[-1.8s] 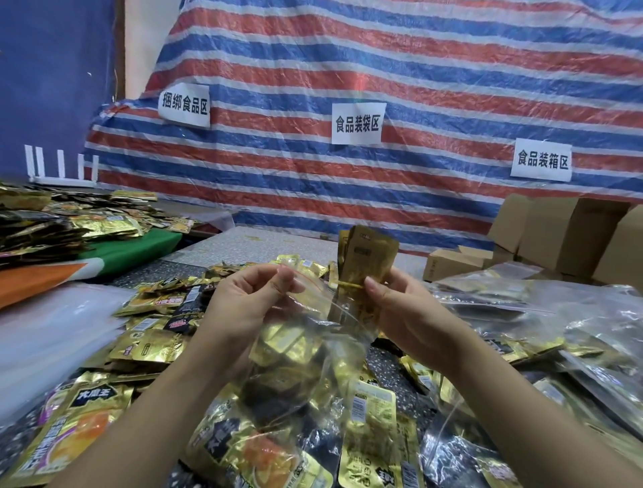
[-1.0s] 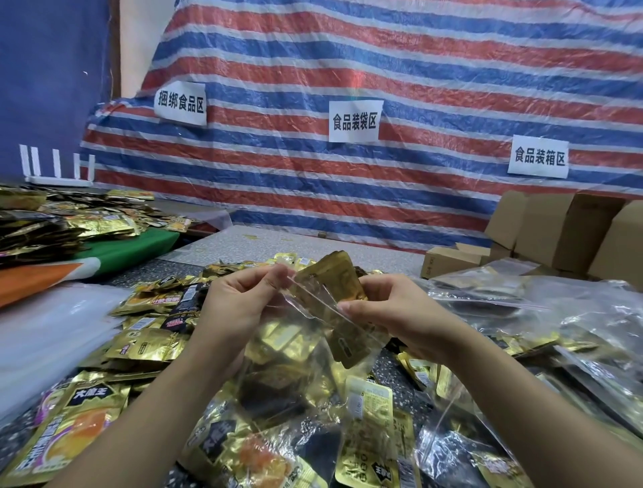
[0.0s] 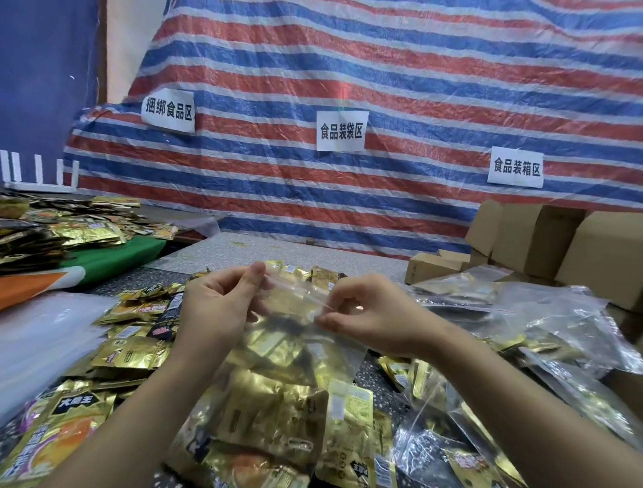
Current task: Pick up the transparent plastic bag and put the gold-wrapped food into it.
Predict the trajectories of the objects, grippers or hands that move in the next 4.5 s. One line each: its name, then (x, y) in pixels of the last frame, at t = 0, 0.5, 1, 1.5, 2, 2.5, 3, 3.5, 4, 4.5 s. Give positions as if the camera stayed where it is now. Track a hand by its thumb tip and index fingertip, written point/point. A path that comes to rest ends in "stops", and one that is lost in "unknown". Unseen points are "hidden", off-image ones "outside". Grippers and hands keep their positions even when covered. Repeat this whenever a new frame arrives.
transparent zip bag: (281, 367) (329, 323) (338, 352) (346, 360) (342, 362) (340, 370) (339, 367) (343, 367) (325, 357) (314, 359)
bundle of gold food packets: (271, 415) (314, 384) (314, 409) (345, 429) (339, 429) (335, 430) (336, 430) (340, 432) (322, 428) (302, 424)
left hand: (260, 261)/(274, 277) (295, 199)/(310, 220) (341, 212)/(351, 238) (319, 243)/(331, 256) (312, 255)/(322, 264) (312, 260)/(324, 270) (311, 251)/(324, 263) (322, 245)/(339, 266) (303, 241)/(307, 271) (279, 237)/(285, 264)
right hand: (315, 323)/(326, 328) (366, 236)/(376, 226) (339, 242)/(351, 259) (347, 250)/(353, 268) (338, 257)/(348, 277) (315, 263)/(321, 280) (313, 251)/(316, 266) (315, 250)/(328, 269) (349, 271)/(353, 286) (384, 293)/(394, 308)

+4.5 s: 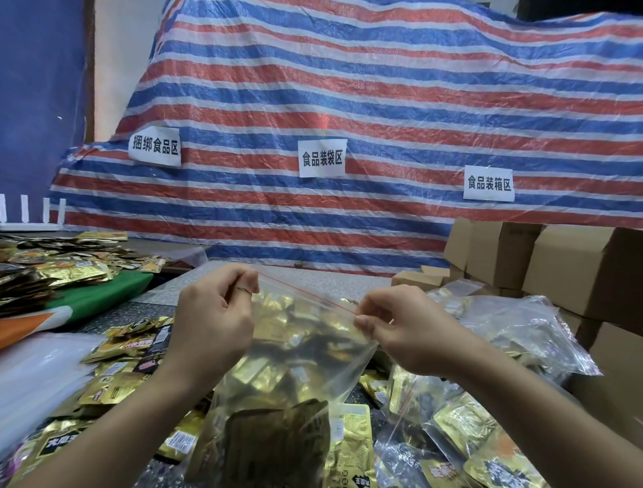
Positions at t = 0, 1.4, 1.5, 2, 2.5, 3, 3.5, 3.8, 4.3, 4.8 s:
transparent zip bag: (286, 382) (307, 389) (302, 390) (287, 435) (275, 445) (279, 440) (370, 280) (461, 257) (444, 297) (441, 296)
bundle of gold food packets: (276, 445) (303, 450) (299, 450) (292, 464) (283, 476) (277, 470) (360, 295) (404, 293) (454, 291) (451, 289)
left hand: (252, 272)/(258, 296) (262, 303)/(272, 306) (264, 303)/(274, 307) (278, 333)/(285, 332) (281, 380)/(287, 401) (269, 372)/(285, 385) (249, 360)/(269, 368) (269, 376)/(279, 384) (271, 381)/(280, 393) (272, 383)/(281, 396)
right hand: (350, 316)/(358, 329) (354, 308)/(356, 321) (344, 316)/(346, 320) (267, 424)/(292, 400) (265, 419)/(284, 424) (285, 410)/(282, 432) (384, 256)/(383, 272) (459, 243)/(455, 244) (417, 318)/(438, 328) (416, 313)/(427, 297)

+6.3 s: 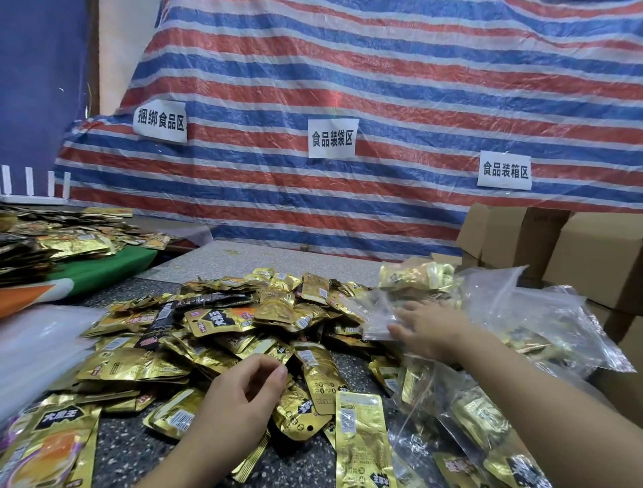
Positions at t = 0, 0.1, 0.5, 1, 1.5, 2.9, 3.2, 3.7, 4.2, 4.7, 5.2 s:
transparent zip bag: (407, 292) (394, 295) (382, 299) (379, 307) stops
bundle of gold food packets: (414, 279) (397, 283) (382, 287) (378, 293) stops
transparent zip bag: hidden hidden hidden hidden hidden outside outside (50, 316) (199, 328) (265, 381) (268, 362)
left hand: (283, 367)/(293, 371) (284, 367)/(294, 372) (282, 368)/(289, 383) (281, 374)/(285, 387) (274, 369)/(277, 380) (53, 360)/(30, 348) (22, 370)/(21, 387) (28, 326)/(39, 331) (221, 329)/(242, 299) (297, 444)/(305, 428) (314, 388)/(310, 389)
right hand: (386, 324)/(391, 309) (378, 328)/(381, 313) (381, 306)/(384, 304) (381, 276)/(394, 297) (342, 335)/(357, 363) (318, 362)/(318, 386) (317, 363)/(318, 387) (318, 363)/(321, 390) (331, 348)/(323, 378) (344, 358)/(346, 388) (332, 395)/(340, 398)

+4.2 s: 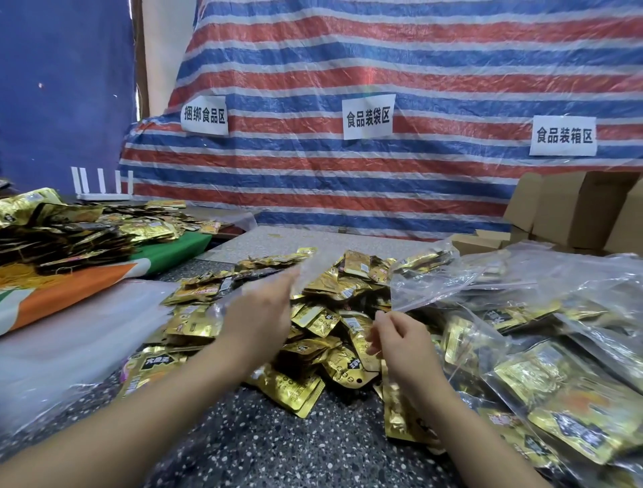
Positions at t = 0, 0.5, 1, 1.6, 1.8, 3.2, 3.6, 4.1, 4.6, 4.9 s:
transparent zip bag: (261, 292) (320, 335) (321, 320) (348, 293) (340, 302) (377, 300) (374, 305) (384, 299) (396, 289) (379, 295)
left hand: (278, 293)/(295, 268) (351, 389)/(356, 379) (363, 343)/(359, 346) (379, 316)/(371, 292) (380, 305)/(375, 323) (334, 281)/(336, 308) (342, 289)/(347, 310) (378, 329)/(396, 280) (371, 311)/(370, 314) (335, 284)/(339, 296)
right hand: (378, 312)/(370, 338) (389, 322)/(392, 349) (379, 354)/(387, 356) (392, 313)/(390, 322) (375, 323)/(369, 329) (423, 305)/(429, 325) (403, 320)/(414, 336) (410, 314)/(423, 339) (437, 290)/(416, 327) (479, 278)/(448, 301)

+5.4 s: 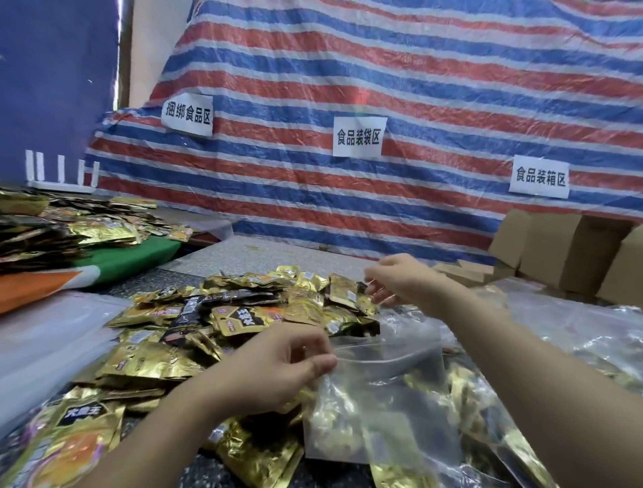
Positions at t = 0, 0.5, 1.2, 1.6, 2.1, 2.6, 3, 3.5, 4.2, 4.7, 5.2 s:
transparent zip bag: (380, 402) (355, 406) (367, 404) (379, 412) (387, 423) (382, 435) (374, 427) (402, 353) (359, 383) (362, 392) (348, 404)
bundle of small gold food packets: (304, 308) (303, 311) (343, 272) (398, 305) (425, 372) (420, 415) (382, 465) (438, 412) (385, 456) (366, 418) (359, 420)
left hand: (337, 357)/(333, 371) (334, 361)/(326, 373) (335, 360)/(327, 374) (345, 365)/(339, 377) (352, 368)/(346, 374) (360, 352)/(350, 358) (345, 345)/(341, 350) (361, 260)/(358, 262) (335, 274)/(332, 280) (334, 347)/(328, 353) (335, 356)/(330, 358)
right hand: (370, 272)/(369, 285) (289, 298)/(320, 303) (332, 262)/(336, 274) (401, 292)/(388, 281) (428, 357)/(407, 327) (399, 388)/(392, 380) (386, 344)/(404, 374) (432, 282)/(443, 295) (398, 288)/(407, 303) (376, 285)/(379, 298) (344, 349)/(330, 311)

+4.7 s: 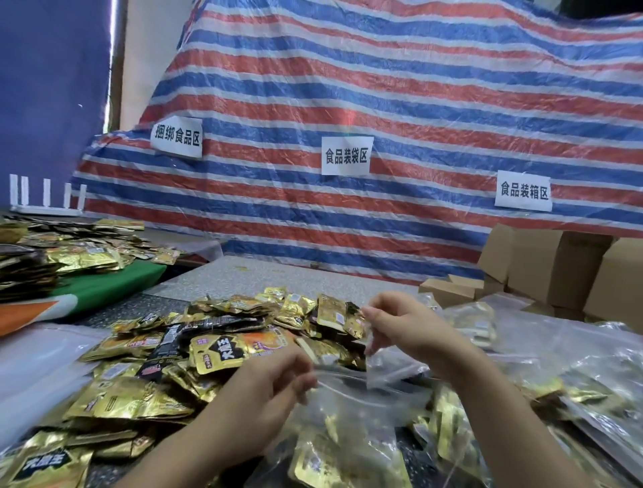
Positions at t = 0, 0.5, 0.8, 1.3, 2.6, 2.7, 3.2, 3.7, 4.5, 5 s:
transparent zip bag: (347, 428) (332, 442) (335, 453) (337, 436) (336, 438) (336, 437) (336, 445) (342, 451) (338, 426) (341, 374)
bundle of small gold food packets: (347, 461) (341, 466) (349, 476) (352, 479) (352, 474) (353, 474) (356, 472) (363, 478) (348, 478) (350, 450)
bundle of gold packets with orange print: (327, 351) (327, 351) (318, 356) (356, 300) (335, 349) (335, 354) (346, 369) (359, 391) (343, 399) (362, 369)
left hand: (316, 378)/(311, 385) (317, 389)/(313, 390) (318, 390)/(315, 393) (298, 362)/(301, 365) (282, 346)/(302, 354) (279, 347)/(302, 355) (289, 352)/(307, 365) (293, 368)/(320, 361) (288, 348)/(314, 341) (309, 242)/(329, 236)
right hand: (361, 309)/(364, 323) (332, 376)/(317, 336) (326, 370)/(316, 338) (360, 281)/(352, 290) (333, 330)/(328, 324) (331, 336)/(324, 329) (340, 361)/(349, 363) (351, 379)/(361, 382) (313, 356)/(349, 361) (361, 279)/(372, 289)

